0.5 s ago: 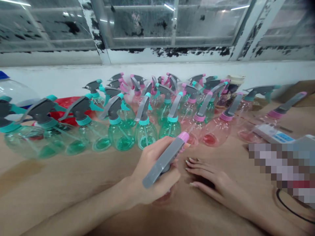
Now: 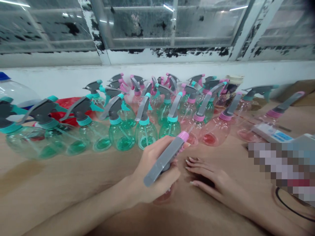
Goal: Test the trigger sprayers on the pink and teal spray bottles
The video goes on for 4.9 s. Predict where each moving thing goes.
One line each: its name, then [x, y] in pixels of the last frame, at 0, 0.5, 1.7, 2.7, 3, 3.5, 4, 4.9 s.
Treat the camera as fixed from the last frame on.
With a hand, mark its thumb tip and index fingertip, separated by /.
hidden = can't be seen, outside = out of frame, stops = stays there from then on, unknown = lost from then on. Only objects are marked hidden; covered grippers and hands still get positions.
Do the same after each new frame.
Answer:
pink spray bottle with grey trigger head: [165, 174] [164, 175] [163, 173] [164, 173] [164, 174] [163, 174] [164, 172] [209, 182]
left hand: [173, 167]/[178, 163] [175, 167]/[184, 164] [172, 164]/[180, 157] [173, 165]/[185, 156] [174, 165]/[189, 154] [171, 165]/[181, 162] [173, 161]/[179, 158] [246, 175]/[228, 152]
right hand: [193, 183]/[185, 171] [194, 183]/[185, 168] [198, 184]/[186, 168] stops

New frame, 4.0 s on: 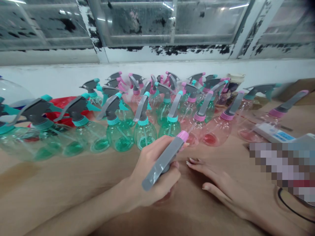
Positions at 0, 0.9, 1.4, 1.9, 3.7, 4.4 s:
pink spray bottle with grey trigger head: [164, 175] [218, 189] [255, 158] [253, 128] [244, 123] [244, 123]
pink spray bottle with grey trigger head: [267, 121] [267, 121] [267, 121] [267, 121] [292, 119] [206, 168]
left hand: [174, 164]/[180, 160] [252, 179]/[232, 154] [238, 185]/[231, 157] [204, 172]/[208, 167] [234, 171]/[242, 164] [228, 167]/[219, 135]

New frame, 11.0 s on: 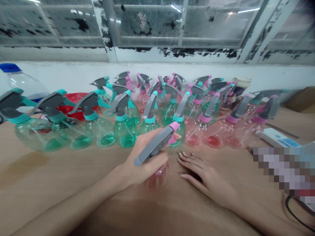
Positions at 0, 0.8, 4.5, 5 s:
pink spray bottle with grey trigger head: [157, 161] [158, 157] [274, 127] [274, 127]
teal spray bottle with grey trigger head: [30, 128] [30, 128] [30, 128] [25, 139]
left hand: [164, 155]/[176, 145] [166, 153]/[172, 149] [93, 188]/[97, 170] [20, 136]/[7, 125]
right hand: [185, 176]/[178, 161] [185, 176]/[178, 162] [158, 173]/[162, 177] outside

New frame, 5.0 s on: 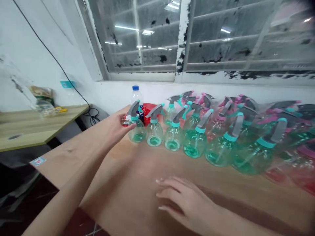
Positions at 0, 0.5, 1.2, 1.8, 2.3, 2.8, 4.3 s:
teal spray bottle with grey trigger head: [136, 126] [126, 136] [251, 186] [272, 178] [288, 178] [280, 175] [284, 177]
left hand: [138, 124]/[130, 116] [134, 137]/[127, 124] [269, 213]/[234, 176] [282, 166]/[284, 153] [278, 168]/[285, 167] [273, 166]/[283, 160] [276, 169]/[283, 163]
right hand: [162, 208]/[157, 200] [186, 200]/[179, 190] [234, 220]/[223, 163] [247, 220]/[239, 166] [267, 216]/[255, 180] [266, 209]/[255, 186] [272, 206]/[256, 189]

